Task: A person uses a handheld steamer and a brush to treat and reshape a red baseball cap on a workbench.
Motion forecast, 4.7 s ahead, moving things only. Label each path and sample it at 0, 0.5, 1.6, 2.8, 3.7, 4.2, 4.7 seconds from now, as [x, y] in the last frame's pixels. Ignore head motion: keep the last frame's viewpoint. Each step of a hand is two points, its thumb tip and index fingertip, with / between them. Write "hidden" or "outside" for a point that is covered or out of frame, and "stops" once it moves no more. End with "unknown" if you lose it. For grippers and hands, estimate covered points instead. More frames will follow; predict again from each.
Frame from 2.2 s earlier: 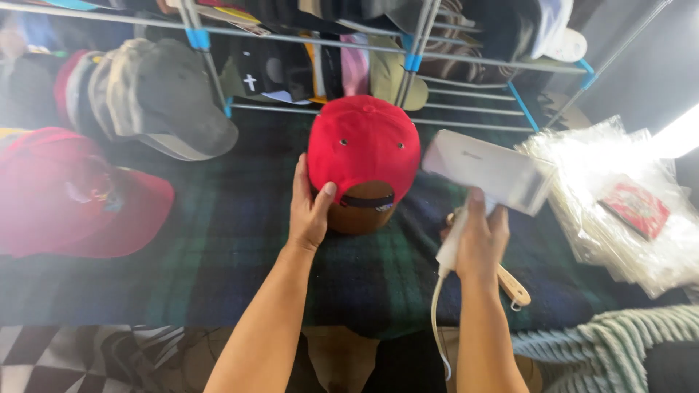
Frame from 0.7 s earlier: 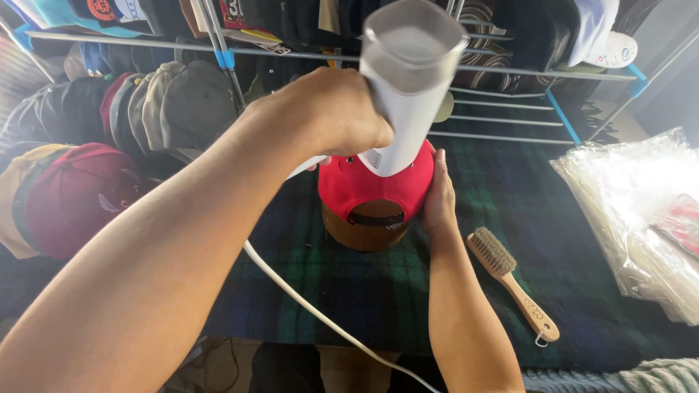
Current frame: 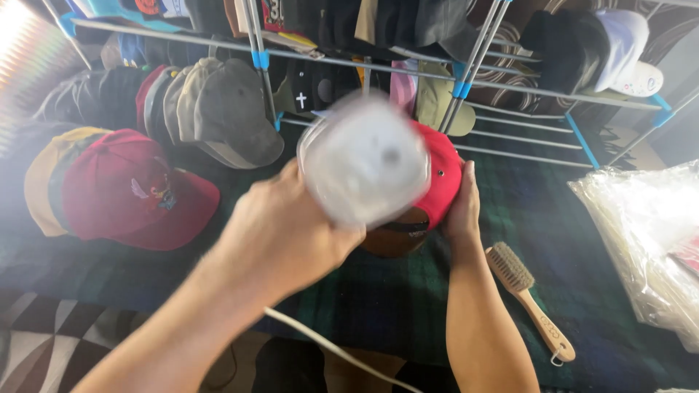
white handheld steamer: [360, 164] [277, 126] [301, 222] [300, 74] [275, 205] [276, 95] [288, 147]
red baseball cap with black lettering: [435, 180] [405, 185] [406, 167] [402, 180] [407, 172] stops
left hand: [363, 220]/[346, 170] [389, 134]/[383, 116] [339, 244]/[320, 226] [362, 112]/[347, 97] [309, 231]/[311, 248] [322, 134]/[315, 140] [301, 174]/[291, 184]
right hand: [472, 164]/[445, 154] [469, 159]/[437, 149] [465, 154]/[439, 161] [461, 160]/[457, 181] [472, 160]/[450, 163] [463, 156]/[441, 166] [469, 158]/[446, 168]

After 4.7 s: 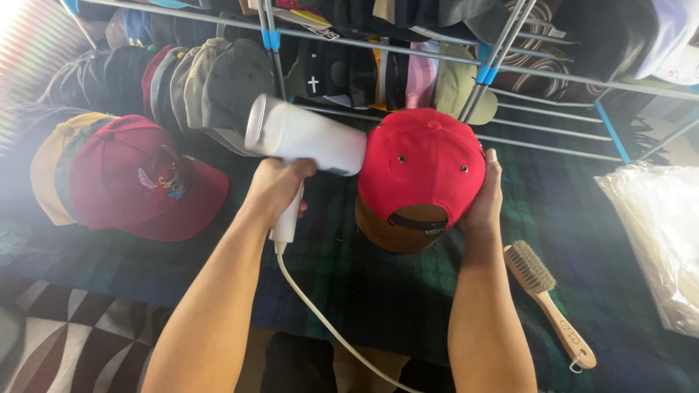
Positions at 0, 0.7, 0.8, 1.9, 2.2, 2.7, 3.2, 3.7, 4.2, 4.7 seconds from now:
white handheld steamer: [304, 142] [268, 184] [266, 188] [266, 205] stops
red baseball cap with black lettering: [422, 164] [421, 160] [423, 160] [459, 107] [579, 236] [525, 358] [485, 48] [435, 142] [425, 189] [423, 187]
left hand: [315, 166]/[303, 176] [285, 189]/[271, 214] [282, 193]/[265, 226] [360, 134]/[367, 134] [398, 211]/[414, 142] [615, 269]/[680, 292] [383, 108]/[406, 115] [360, 187]/[373, 195] [346, 219]/[364, 207] [364, 136]/[380, 140]
right hand: [495, 151]/[469, 162] [505, 114]/[491, 123] [503, 115]/[491, 123] [537, 79]/[535, 66] [689, 118]/[615, 122] [626, 118]/[586, 88] [559, 149]/[563, 109] [486, 221]/[467, 210] [493, 237]/[497, 210] [500, 164]/[474, 169]

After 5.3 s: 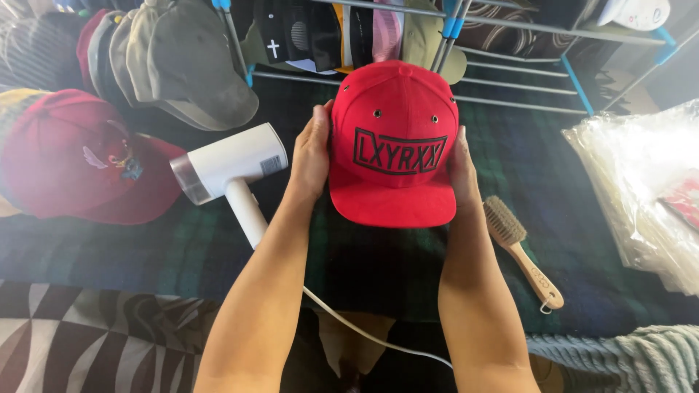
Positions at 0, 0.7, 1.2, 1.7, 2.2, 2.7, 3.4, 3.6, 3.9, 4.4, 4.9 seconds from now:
white handheld steamer: [232, 167] [232, 167] [232, 167] [232, 167] [235, 167] [326, 16] [501, 40] [501, 45] [470, 39] [343, 64] [290, 184]
red baseball cap with black lettering: [393, 142] [391, 148] [390, 154] [392, 149] [391, 149] [393, 158] [394, 178] [394, 180] [394, 171] [397, 160] [398, 153]
left hand: [324, 106]/[338, 100] [365, 177]/[333, 122] [341, 124]/[332, 105] [264, 161]/[252, 168] [255, 190]/[235, 195] [315, 108]/[295, 72] [414, 103]/[398, 76] [408, 110]/[400, 82] [392, 101]/[377, 77] [321, 142]/[293, 108] [316, 219]/[286, 216]
right hand: [459, 123]/[427, 112] [423, 185]/[428, 129] [430, 178]/[437, 119] [459, 149]/[446, 121] [458, 133]/[437, 120] [464, 118]/[430, 102] [467, 118]/[433, 113] [466, 122]/[440, 116] [469, 119]/[442, 117] [468, 121]/[432, 119] [457, 118]/[431, 104]

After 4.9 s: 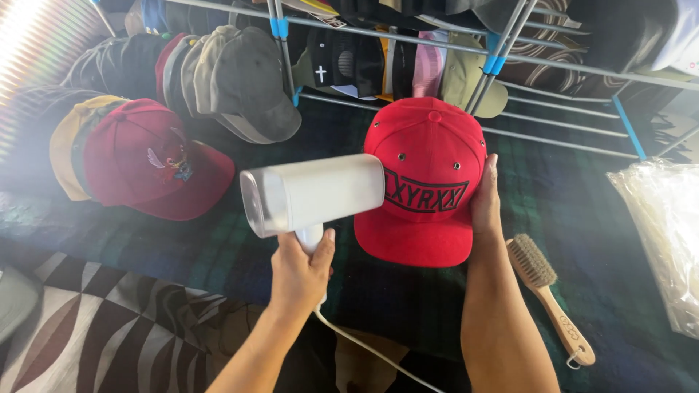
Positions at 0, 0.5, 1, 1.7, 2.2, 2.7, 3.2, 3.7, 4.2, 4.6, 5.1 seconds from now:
white handheld steamer: [313, 199] [322, 82] [369, 64] [298, 175] [334, 105] [555, 85] [635, 155] [556, 265] [487, 88] [536, 183] [402, 261]
red baseball cap with black lettering: [423, 180] [419, 182] [417, 185] [422, 183] [421, 184] [423, 204] [404, 148] [415, 168] [414, 190] [421, 148] [421, 166]
left hand: [335, 234]/[308, 228] [331, 144]/[304, 122] [346, 88]/[342, 83] [323, 207]/[301, 202] [334, 166]/[306, 147] [462, 122]/[458, 96] [508, 166]/[513, 174] [454, 242]/[472, 230] [432, 115]/[411, 79] [424, 187]/[421, 171] [338, 237]/[359, 232]
right hand: [483, 151]/[459, 135] [488, 153]/[464, 140] [492, 159]/[463, 145] [481, 147]/[471, 141] [490, 153]/[460, 145] [511, 156]/[462, 138] [516, 161]/[460, 143] [511, 159]/[454, 144] [511, 159]/[455, 151] [497, 163]/[451, 153] [507, 164]/[459, 149]

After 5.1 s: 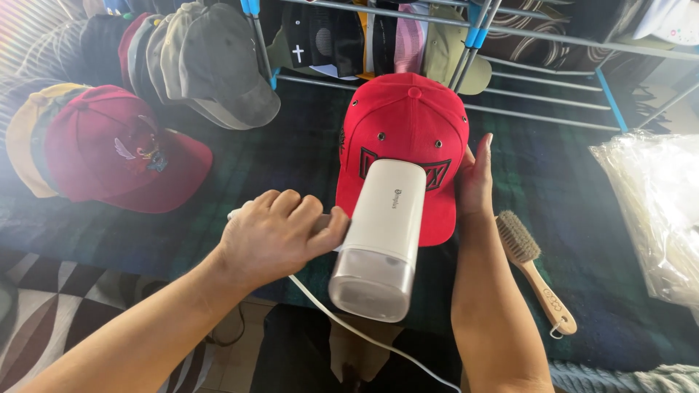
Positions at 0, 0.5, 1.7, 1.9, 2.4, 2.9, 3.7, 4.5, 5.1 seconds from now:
white handheld steamer: [380, 238] [318, 211] [398, 41] [416, 43] [486, 170] [354, 228] [295, 93] [302, 154] [331, 41]
red baseball cap with black lettering: [404, 144] [409, 157] [404, 166] [405, 165] [411, 120] [412, 151] [407, 159] [414, 160] [408, 162]
left hand: [319, 218]/[341, 213] [281, 172]/[291, 182] [323, 88]/[333, 26] [368, 76]/[357, 47] [405, 155]/[392, 145] [305, 188]/[312, 194] [262, 138]/[266, 78] [302, 191]/[277, 205] [303, 105]/[293, 62]

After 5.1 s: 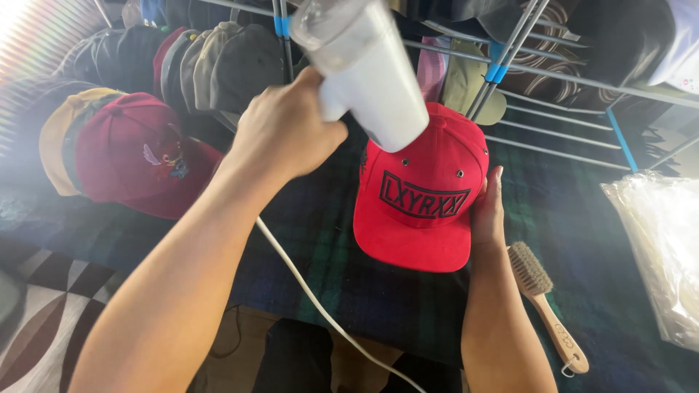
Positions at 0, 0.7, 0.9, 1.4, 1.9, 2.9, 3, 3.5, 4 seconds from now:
white handheld steamer: [360, 71] [315, 120] [306, 160] [318, 178] [549, 139] [544, 215] [556, 225] [545, 170] [541, 240]
red baseball cap with black lettering: [422, 188] [422, 187] [421, 187] [432, 206] [432, 206] [417, 211] [417, 211] [423, 195] [421, 188]
left hand: [329, 129]/[321, 87] [309, 167]/[300, 152] [308, 203]/[300, 193] [370, 243]/[346, 281] [377, 257]/[342, 225] [370, 245]/[353, 208] [369, 244]/[354, 208] [379, 255]/[373, 212] [380, 252]/[364, 211]
right hand: [499, 167]/[457, 154] [488, 160]/[457, 152] [496, 157]/[454, 155] [412, 339]/[414, 245] [515, 209]/[523, 190] [574, 214]/[586, 235] [572, 247]/[581, 244] [562, 189]/[573, 190] [534, 263]/[511, 272]

